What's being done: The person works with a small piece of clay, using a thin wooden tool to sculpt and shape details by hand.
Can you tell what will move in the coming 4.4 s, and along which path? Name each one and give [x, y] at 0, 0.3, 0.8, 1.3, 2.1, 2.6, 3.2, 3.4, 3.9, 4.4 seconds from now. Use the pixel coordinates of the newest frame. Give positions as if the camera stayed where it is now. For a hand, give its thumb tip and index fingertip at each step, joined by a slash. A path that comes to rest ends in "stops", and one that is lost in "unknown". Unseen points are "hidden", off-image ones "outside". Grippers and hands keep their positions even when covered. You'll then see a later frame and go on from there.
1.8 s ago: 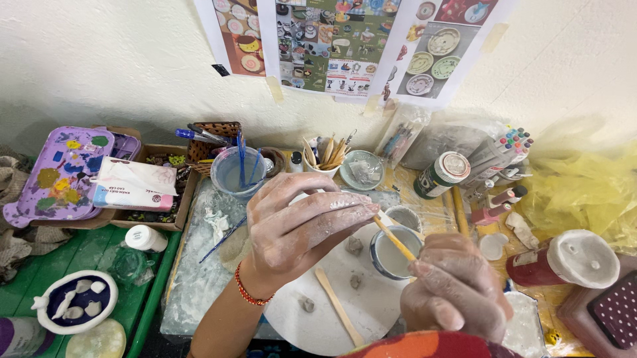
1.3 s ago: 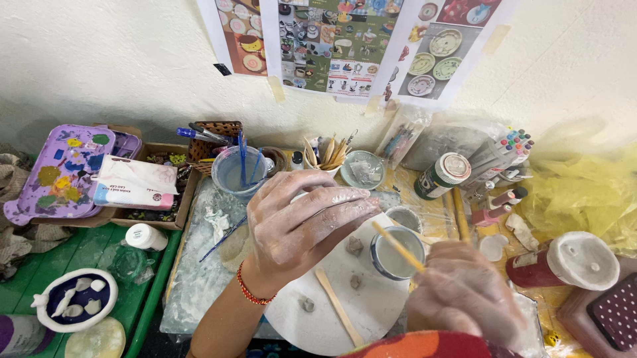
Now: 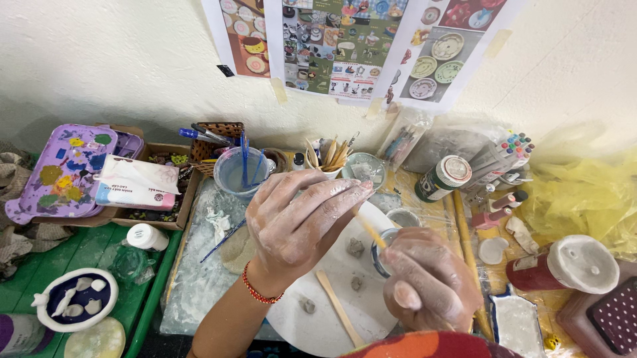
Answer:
thin wooden sculpting tool: [396, 263] [438, 255] [489, 252] [463, 238] [455, 239] [461, 236] [456, 239] [462, 229] [465, 233] [462, 246]
left hand: [359, 200]/[366, 184] [362, 201]/[361, 187] [371, 216]/[368, 201] [380, 243]/[373, 219] [379, 250]/[371, 231] [383, 259]/[371, 237] [381, 256]/[374, 238] [382, 255]/[372, 235] [379, 252]/[372, 238] [371, 247]/[373, 237]
right hand: [394, 278]/[401, 256] [496, 298]/[480, 257] [557, 285]/[517, 249] [534, 246]/[483, 233] [520, 241]/[477, 230] [535, 235]/[484, 226] [519, 235]/[476, 228] [527, 224]/[478, 221] [534, 233]/[490, 225] [530, 254]/[486, 235]

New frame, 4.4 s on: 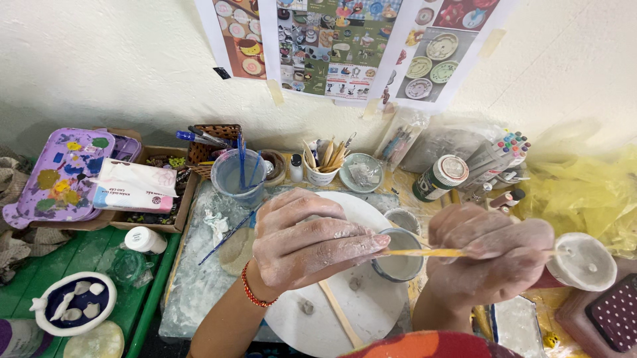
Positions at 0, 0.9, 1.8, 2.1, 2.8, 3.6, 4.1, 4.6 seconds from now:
thin wooden sculpting tool: [466, 253] [472, 248] [474, 224] [469, 238] [462, 234] [469, 235] [466, 238] [469, 244]
left hand: [377, 251]/[381, 240] [383, 250]/[384, 235] [373, 240]/[376, 223] [367, 233]/[376, 219] [368, 233]/[377, 219] [370, 234]/[368, 213] [369, 235]/[366, 225] [383, 253]/[372, 229]
right hand: [534, 262]/[490, 242] [534, 256]/[491, 240] [530, 223]/[486, 223] [525, 240]/[482, 232] [518, 241]/[474, 228] [534, 240]/[485, 229] [526, 241]/[478, 232] [534, 247]/[486, 236]

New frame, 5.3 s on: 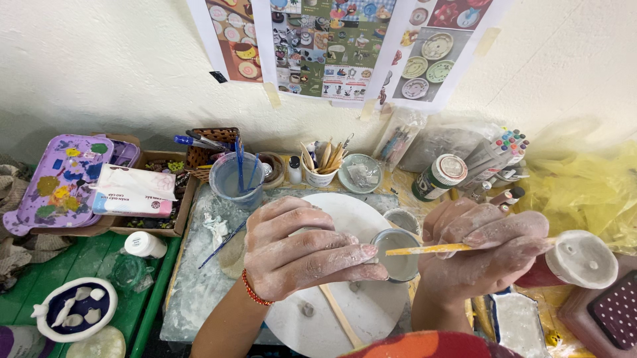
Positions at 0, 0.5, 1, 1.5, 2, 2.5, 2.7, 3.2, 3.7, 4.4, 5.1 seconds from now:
thin wooden sculpting tool: [466, 247] [467, 244] [460, 274] [445, 243] [430, 255] [466, 248] [495, 279] [457, 276] [454, 269] [468, 274] [447, 276]
left hand: [383, 267]/[366, 248] [383, 270]/[365, 249] [381, 274]/[366, 256] [380, 274]/[367, 257] [367, 271]/[372, 251] [377, 265]/[368, 256] [375, 263]/[366, 254] [378, 269]/[370, 255] [377, 272]/[367, 258] [379, 266]/[364, 253] [373, 269]/[367, 253]
right hand: [543, 252]/[494, 234] [543, 254]/[492, 234] [545, 294]/[485, 257] [421, 255]/[410, 244] [387, 270]/[391, 255] [479, 252]/[432, 256] [602, 317]/[498, 284] [544, 292]/[469, 267] [531, 292]/[470, 262] [558, 299]/[483, 264] [526, 301]/[469, 267]

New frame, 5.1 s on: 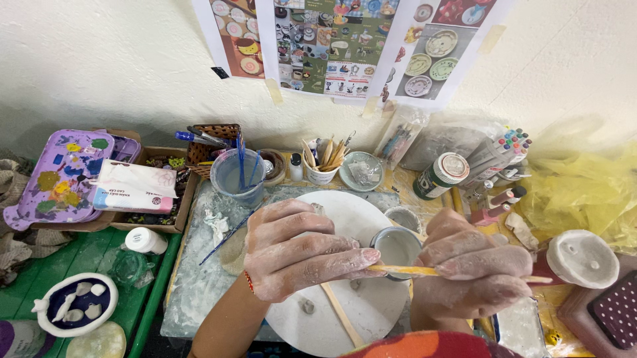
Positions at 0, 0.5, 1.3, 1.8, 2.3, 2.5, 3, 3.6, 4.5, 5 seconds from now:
thin wooden sculpting tool: [450, 272] [456, 275] [449, 229] [418, 241] [476, 256] [456, 287] [450, 279] [455, 277] [477, 275] [439, 263]
small piece of clay: hidden hidden hidden hidden hidden [376, 279] [382, 287] [384, 282] [388, 290] [393, 294]
left hand: [376, 266]/[372, 251] [380, 263]/[370, 250] [379, 262]/[363, 248] [388, 272]/[370, 255] [388, 284]/[372, 261] [385, 296]/[367, 266] [372, 305]/[374, 270] [368, 288]/[377, 263] [380, 302]/[378, 276] [378, 298]/[380, 277]
right hand: [531, 298]/[473, 264] [543, 297]/[483, 265] [457, 222]/[446, 225] [405, 243]/[408, 240] [457, 252]/[443, 252] [393, 287]/[404, 265] [408, 310]/[396, 282] [416, 299]/[410, 267] [487, 293]/[452, 272] [396, 300]/[391, 267]

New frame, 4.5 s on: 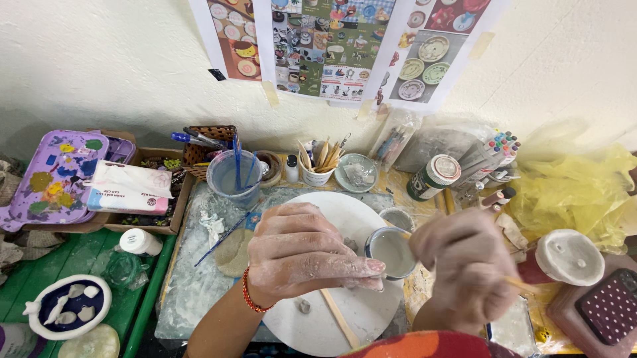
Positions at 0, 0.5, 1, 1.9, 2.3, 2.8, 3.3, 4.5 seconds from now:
thin wooden sculpting tool: [463, 261] [429, 252] [429, 244] [436, 244] [484, 237] [468, 290] [457, 286] [458, 289]
left hand: [373, 288]/[370, 261] [371, 284]/[372, 263] [378, 287]/[382, 258] [372, 274]/[376, 251] [378, 265]/[379, 250] [368, 265]/[376, 248] [366, 263]/[374, 246] [369, 271]/[377, 252]
right hand: [471, 276]/[440, 260] [389, 288]/[384, 257] [400, 283]/[396, 263] [391, 277]/[395, 254] [511, 254]/[466, 239] [564, 332]/[475, 283] [528, 313]/[459, 275] [535, 316]/[468, 281]

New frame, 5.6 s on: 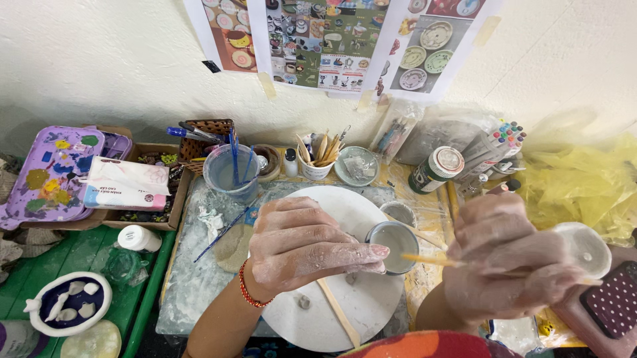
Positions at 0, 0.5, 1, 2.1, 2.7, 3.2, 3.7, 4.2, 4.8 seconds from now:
thin wooden sculpting tool: [490, 268] [456, 266] [530, 285] [483, 276] [477, 285] [431, 287] [427, 284] [433, 269] [429, 271]
left hand: [370, 267]/[373, 248] [365, 270]/[376, 248] [363, 268]/[374, 246] [370, 266]/[378, 245] [370, 266]/[378, 246] [368, 257]/[381, 239] [369, 246]/[384, 228] [367, 236]/[382, 217] [370, 231]/[383, 213]
right hand: [566, 278]/[494, 256] [422, 247]/[399, 238] [603, 323]/[510, 273] [566, 307]/[498, 263] [553, 317]/[486, 272] [447, 303]/[449, 279] [466, 324]/[450, 279] [468, 319]/[455, 272] [456, 312]/[446, 267]

